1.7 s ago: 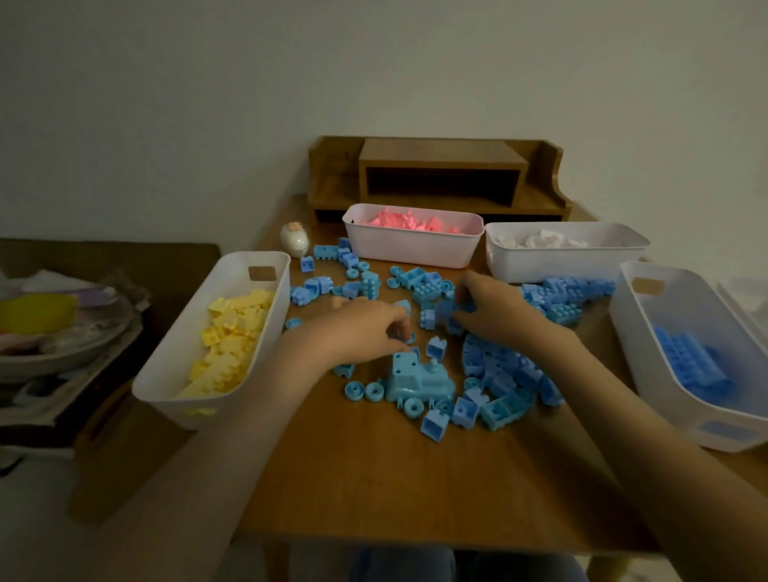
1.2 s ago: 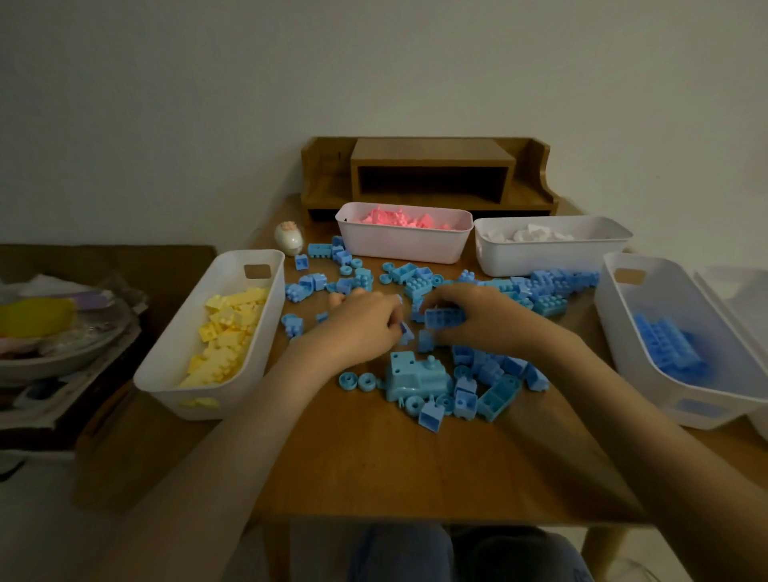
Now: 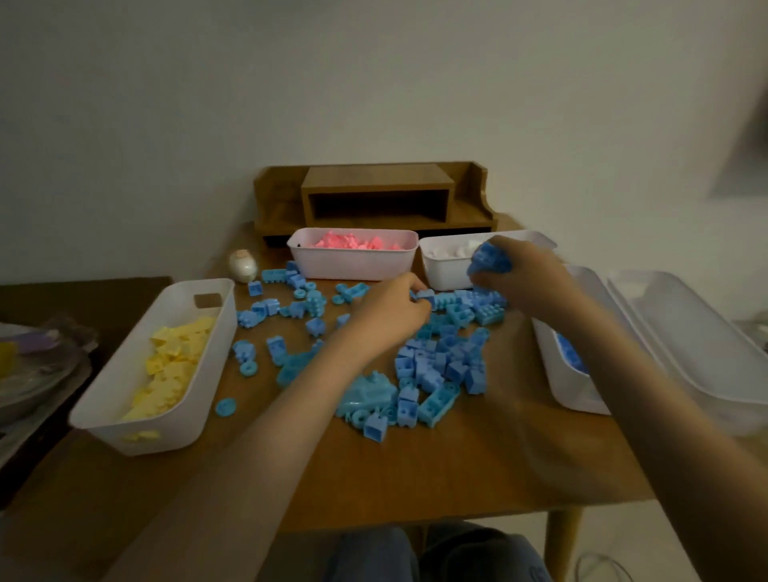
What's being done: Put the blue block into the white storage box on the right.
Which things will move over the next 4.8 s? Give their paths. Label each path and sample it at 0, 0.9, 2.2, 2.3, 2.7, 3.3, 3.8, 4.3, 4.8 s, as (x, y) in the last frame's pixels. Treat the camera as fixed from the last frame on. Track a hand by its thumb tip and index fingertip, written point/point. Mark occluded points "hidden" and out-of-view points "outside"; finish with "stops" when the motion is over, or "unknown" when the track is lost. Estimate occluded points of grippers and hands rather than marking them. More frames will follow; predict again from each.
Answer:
handful of small blue blocks: (422, 295) hidden (390, 327) (390, 324) (405, 342) (395, 357) (388, 348) (396, 322) (566, 303)
small blue block: hidden hidden hidden hidden hidden (461, 345) (450, 354) (435, 352) (594, 285)
left hand: (429, 297)/(430, 295) (493, 320)/(514, 299) (407, 326)/(398, 327) (402, 327)/(396, 324) (406, 350)/(406, 335) (395, 352)/(401, 347) (378, 338)/(385, 341) (397, 320)/(404, 321) (564, 294)/(562, 292)
right hand: (473, 269)/(482, 242) (539, 302)/(532, 262) (460, 319)/(453, 320) (446, 334)/(448, 319) (438, 362)/(419, 333) (450, 349)/(445, 295) (434, 363)/(429, 344) (434, 356)/(411, 332) (594, 280)/(590, 270)

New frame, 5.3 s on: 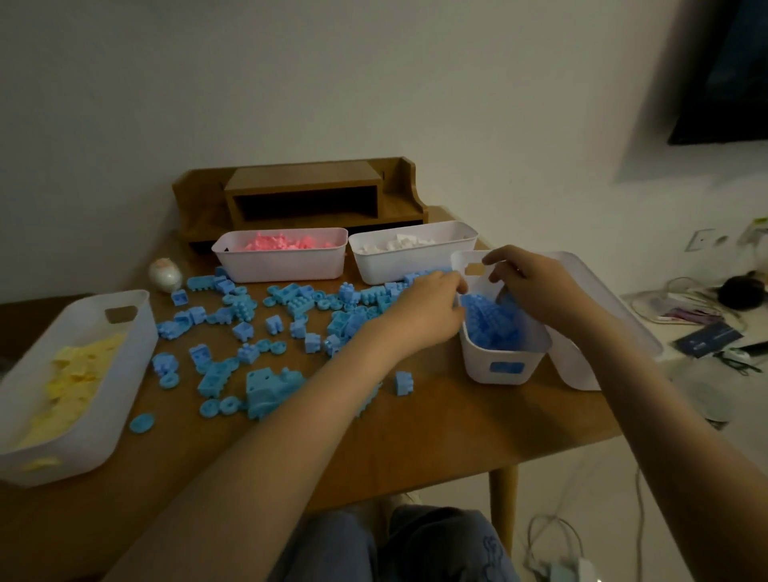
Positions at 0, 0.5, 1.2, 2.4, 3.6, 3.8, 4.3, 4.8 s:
handful of small blue blocks: hidden hidden (324, 352) (336, 403) (366, 337) (362, 339) (463, 311) hidden
handful of small blue blocks: hidden (365, 345) (377, 346) (403, 369) (379, 320) (379, 322) (499, 287) hidden
left hand: (465, 301)/(467, 282) (347, 375)/(348, 362) (328, 348)/(323, 322) (355, 401)/(336, 363) (371, 293)/(395, 313) (365, 297)/(388, 321) (471, 273)/(479, 296) (496, 315)/(506, 294)
right hand: (501, 261)/(483, 260) (372, 343)/(360, 330) (371, 354)/(359, 342) (386, 374)/(385, 369) (373, 329)/(364, 291) (368, 333)/(363, 305) (481, 300)/(494, 275) (503, 299)/(481, 276)

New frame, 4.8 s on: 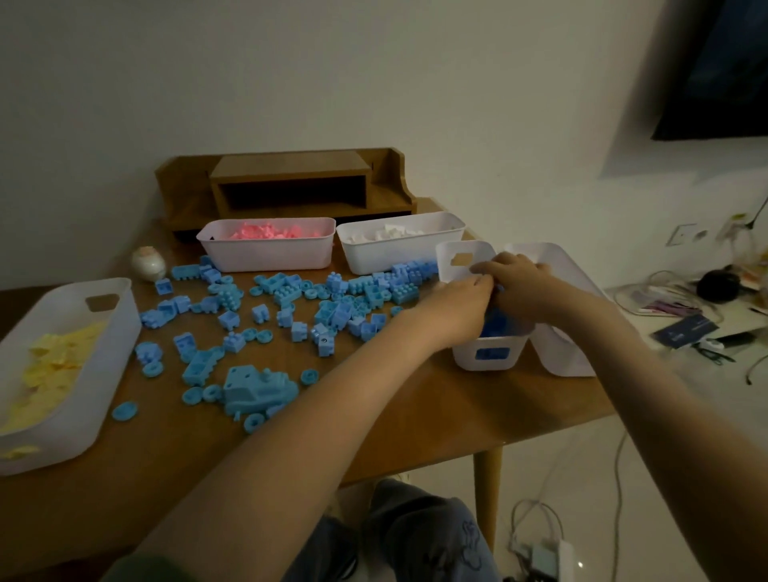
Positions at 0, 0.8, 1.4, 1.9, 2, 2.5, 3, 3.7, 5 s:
teal toy train body: (258, 391) (262, 388) (265, 386) (263, 346) (269, 354) (261, 352) (251, 349) stops
handful of small blue blocks: hidden hidden hidden hidden hidden (282, 406) hidden hidden (312, 292)
handful of small blue blocks: hidden hidden hidden (330, 346) (333, 345) (335, 339) (350, 327) (350, 321) (381, 296)
left hand: (482, 304)/(492, 284) (378, 302)/(407, 285) (263, 385)/(270, 360) (269, 335)/(258, 319) (278, 342)/(267, 315) (312, 412)/(293, 400) (302, 311)/(292, 286) (310, 306)/(312, 295) (320, 274)/(332, 274)
right hand: (489, 288)/(468, 266) (473, 284)/(466, 282) (327, 362)/(315, 331) (318, 352)/(322, 334) (321, 354)/(328, 338) (325, 348)/(306, 318) (344, 306)/(334, 307) (345, 320)/(342, 301) (376, 273)/(352, 286)

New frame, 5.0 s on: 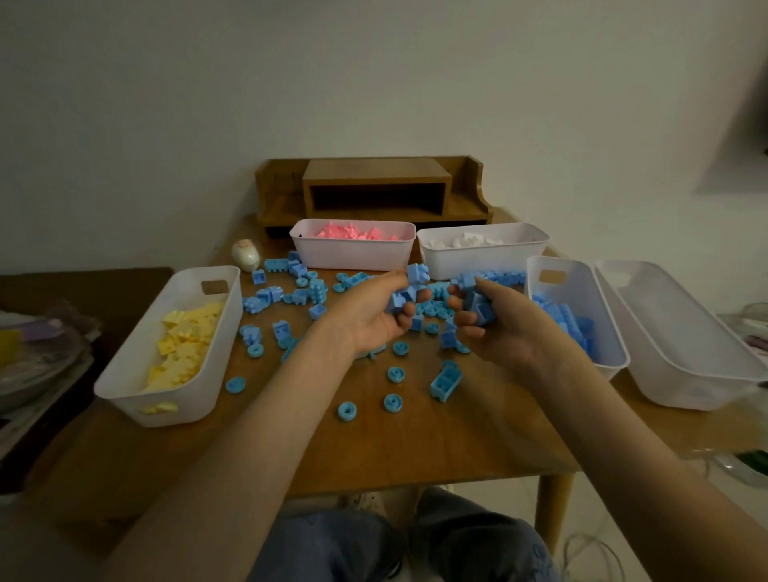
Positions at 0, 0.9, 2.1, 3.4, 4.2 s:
left hand: (416, 275)/(428, 277) (581, 321)/(591, 291) (410, 300)/(406, 292) (445, 300)/(447, 285) (275, 320)/(271, 319)
right hand: (471, 278)/(448, 289) (599, 288)/(571, 256) (441, 331)/(440, 312) (467, 289)/(454, 254) (291, 334)/(291, 327)

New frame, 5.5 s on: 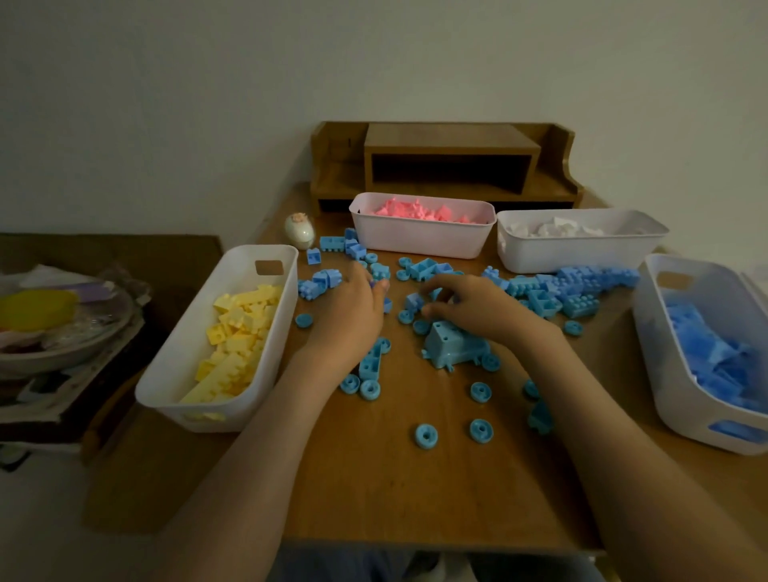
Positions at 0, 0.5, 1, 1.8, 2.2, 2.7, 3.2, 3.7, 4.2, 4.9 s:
handful of small blue blocks: (385, 304) (361, 281) (363, 281) (496, 280) hidden hidden hidden hidden hidden hidden
handful of small blue blocks: (416, 302) (424, 310) (419, 307) (571, 273) (721, 318) hidden hidden hidden hidden hidden
blue studded block: hidden hidden hidden hidden hidden hidden (620, 335) (688, 288) hidden hidden
left hand: (382, 273)/(368, 278) (365, 290)/(376, 285) (384, 294)/(374, 284) (489, 264)/(475, 258) (688, 308)/(677, 275) (653, 291)/(652, 267) (616, 326)/(610, 316) (697, 280)/(684, 265) (658, 301)/(669, 287) (345, 297)/(344, 258)
right hand: (423, 305)/(415, 287) (425, 315)/(409, 300) (425, 310)/(402, 290) (569, 284)/(550, 264) (726, 279)/(691, 264) (721, 277)/(682, 266) (696, 303)/(664, 284) (751, 288)/(746, 269) (685, 266)/(681, 233) (441, 292)/(419, 258)

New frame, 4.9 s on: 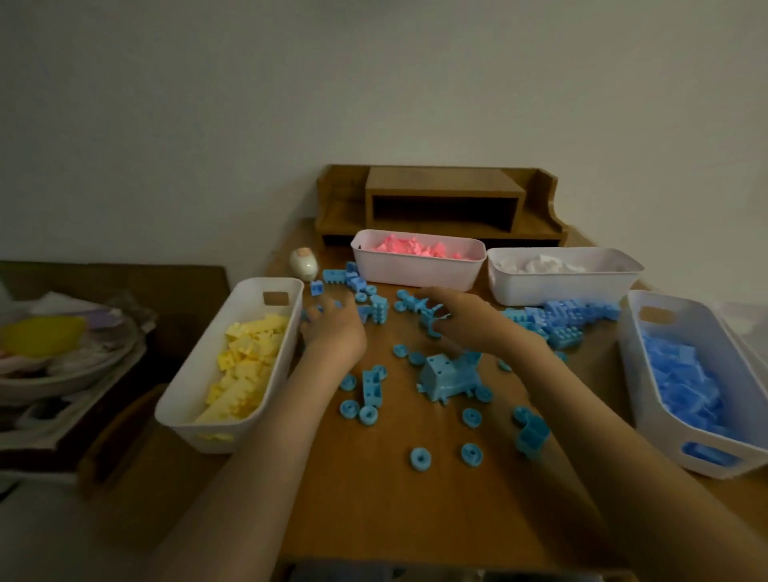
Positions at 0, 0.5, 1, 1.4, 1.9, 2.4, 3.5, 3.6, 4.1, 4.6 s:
handful of small blue blocks: (322, 310) (341, 302) (361, 294) (341, 291) (326, 298) (332, 305) (326, 301) (329, 301) hidden hidden
small blue block: hidden hidden hidden hidden hidden (355, 284) (366, 290) (367, 284) (447, 268) (679, 306)
left hand: (345, 326)/(344, 289) (339, 321)/(318, 292) (346, 283)/(352, 281) (336, 278)/(353, 275) (329, 282)/(333, 278) (336, 295)/(337, 290) (323, 285)/(337, 290) (324, 281)/(340, 291) (429, 261)/(436, 286) (693, 325)/(664, 300)
right hand: (434, 322)/(413, 290) (363, 317)/(353, 304) (370, 299)/(366, 291) (340, 302)/(335, 292) (340, 303)/(323, 288) (353, 286)/(346, 276) (361, 293)/(355, 285) (360, 293)/(356, 285) (440, 270)/(439, 263) (678, 315)/(662, 297)

